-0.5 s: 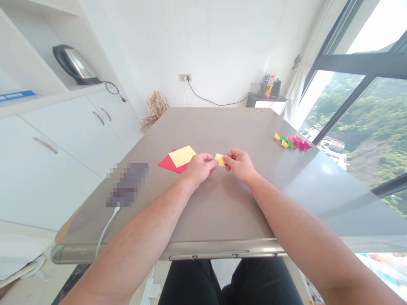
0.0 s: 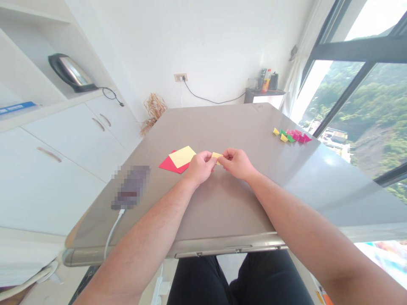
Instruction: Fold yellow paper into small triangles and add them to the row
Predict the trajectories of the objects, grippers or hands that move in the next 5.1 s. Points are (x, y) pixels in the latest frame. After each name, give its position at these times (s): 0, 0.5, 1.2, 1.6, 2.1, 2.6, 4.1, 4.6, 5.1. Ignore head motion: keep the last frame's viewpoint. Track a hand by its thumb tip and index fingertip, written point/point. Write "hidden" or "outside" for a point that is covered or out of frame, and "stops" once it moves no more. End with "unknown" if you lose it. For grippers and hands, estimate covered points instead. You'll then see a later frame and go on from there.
left hand: (218, 158)/(216, 160) (221, 160)/(219, 163) (220, 157)/(217, 158) (222, 161)/(218, 154) (220, 158)/(217, 158) (219, 157)/(217, 160) (218, 155)/(215, 153) (219, 153)/(217, 152) (216, 154)/(218, 149)
right hand: (219, 161)/(224, 164) (221, 159)/(223, 162) (220, 157)/(224, 160) (223, 158)/(223, 153) (222, 156)/(215, 151) (222, 155)/(216, 153) (221, 155)/(220, 153) (224, 154)/(219, 152) (225, 155)/(220, 151)

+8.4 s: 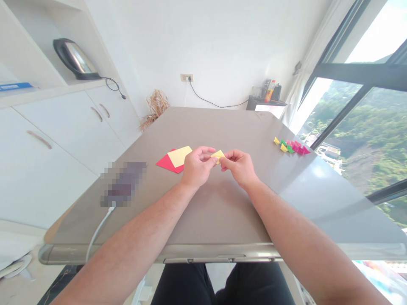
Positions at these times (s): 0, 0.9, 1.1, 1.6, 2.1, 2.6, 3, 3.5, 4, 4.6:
left hand: (218, 158)/(215, 152) (218, 156)/(216, 159) (220, 157)/(218, 160) (219, 157)/(215, 162) (219, 155)/(217, 159) (215, 154)/(216, 156) (214, 156)/(214, 149) (218, 161)/(217, 160) (218, 161)/(216, 158) (217, 156)/(214, 157)

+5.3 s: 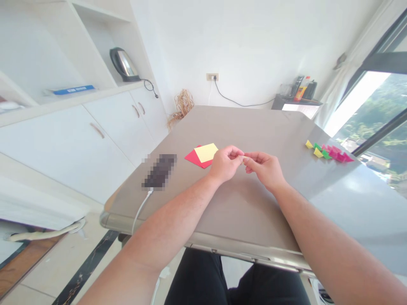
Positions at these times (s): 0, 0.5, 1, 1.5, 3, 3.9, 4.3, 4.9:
left hand: (241, 157)/(241, 156) (212, 147)/(193, 137) (208, 147)/(190, 138) (248, 157)/(244, 154) (244, 154)/(241, 157) (244, 155)/(240, 158) (244, 152)/(239, 153) (244, 155)/(242, 151)

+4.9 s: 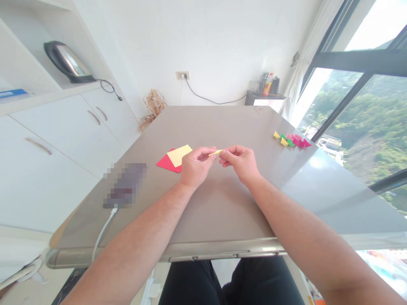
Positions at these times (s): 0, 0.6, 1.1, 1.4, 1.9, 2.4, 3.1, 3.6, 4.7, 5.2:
left hand: (217, 154)/(215, 151) (218, 155)/(216, 153) (220, 156)/(216, 157) (220, 155)/(216, 155) (220, 155)/(219, 157) (216, 153)/(218, 156) (218, 156)/(215, 156) (224, 160)/(220, 155) (220, 159)/(218, 154) (219, 158)/(217, 154)

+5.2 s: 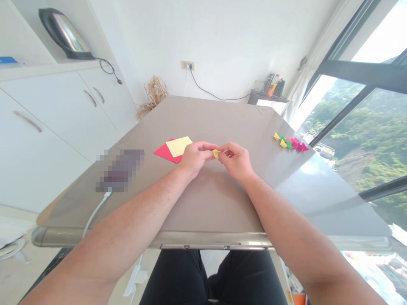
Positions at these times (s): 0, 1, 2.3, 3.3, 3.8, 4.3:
left hand: (218, 153)/(217, 148) (216, 148)/(213, 142) (214, 144)/(213, 144) (222, 153)/(216, 144) stops

